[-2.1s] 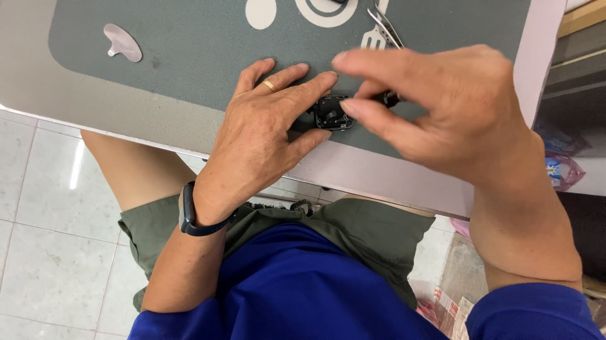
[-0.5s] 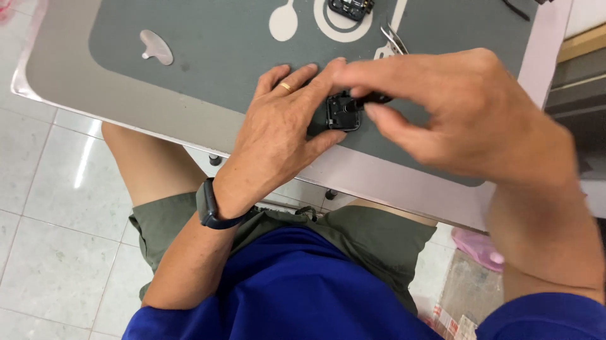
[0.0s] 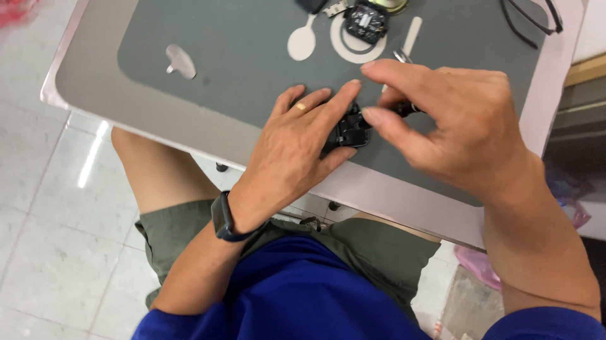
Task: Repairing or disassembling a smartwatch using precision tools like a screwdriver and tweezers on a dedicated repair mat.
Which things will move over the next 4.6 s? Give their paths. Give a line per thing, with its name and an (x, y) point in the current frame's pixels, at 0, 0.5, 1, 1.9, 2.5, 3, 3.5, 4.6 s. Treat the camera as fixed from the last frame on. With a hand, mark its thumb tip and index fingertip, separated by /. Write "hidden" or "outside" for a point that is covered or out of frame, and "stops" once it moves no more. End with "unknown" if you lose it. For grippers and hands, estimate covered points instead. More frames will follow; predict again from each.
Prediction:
black precision screwdriver: (400, 110) (389, 116) (363, 106) (375, 117) (419, 125) hidden hidden (371, 135)
open black smartwatch case: (352, 127) (350, 129) (349, 132) (351, 132) (384, 143) (439, 151) (495, 160) (347, 147)
left hand: (349, 150)/(353, 86) (344, 152)/(345, 80) (346, 151)/(346, 94) (348, 151)/(345, 108) (384, 164)/(395, 104) (517, 224)/(505, 208) (475, 180)/(513, 120) (344, 166)/(348, 110)
right hand: (372, 99)/(371, 73) (377, 114)/(352, 89) (326, 86)/(338, 85) (355, 101)/(333, 91) (411, 109)/(384, 89) unknown

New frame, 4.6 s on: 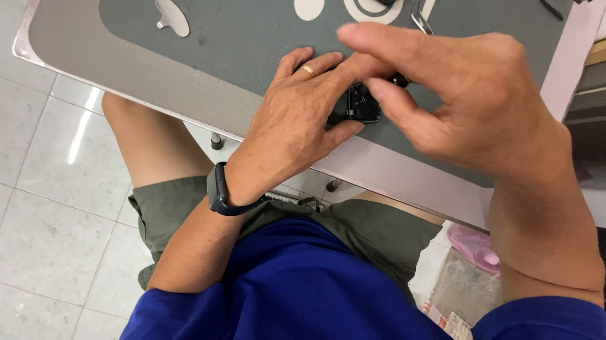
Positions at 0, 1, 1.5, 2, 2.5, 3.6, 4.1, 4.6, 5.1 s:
black precision screwdriver: (398, 81) (404, 70) (399, 82) (420, 64) (438, 48) (419, 84) (434, 78) (421, 89) (427, 78)
open black smartwatch case: (363, 104) (363, 103) (370, 99) (375, 101) (373, 96) (365, 93) stops
left hand: (357, 127)/(369, 59) (354, 121)/(366, 50) (354, 123)/(367, 57) (387, 148)/(368, 39) (378, 117)/(374, 37) (365, 110)/(367, 58) (361, 112)/(370, 41) stops
right hand: (386, 68)/(356, 34) (371, 50)/(360, 8) (401, 76)/(348, 36) (407, 8)/outside (415, 25)/outside (399, 78)/(379, 40) (410, 56)/(397, 41) (410, 82)/(393, 62) (393, 57)/(403, 41)

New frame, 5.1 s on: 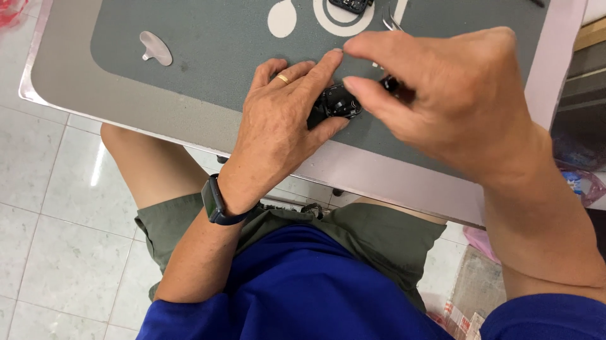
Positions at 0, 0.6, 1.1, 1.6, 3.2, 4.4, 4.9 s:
left hand: (343, 119)/(335, 56) (344, 117)/(338, 56) (343, 117)/(338, 56) (341, 118)/(336, 56) (340, 117)/(338, 58) (365, 104)/(354, 108) (328, 91)/(322, 90)
right hand: (356, 67)/(360, 53) (354, 75)/(338, 68) (371, 73)/(343, 47) (368, 83)/(340, 63) (369, 79)/(346, 50) unknown

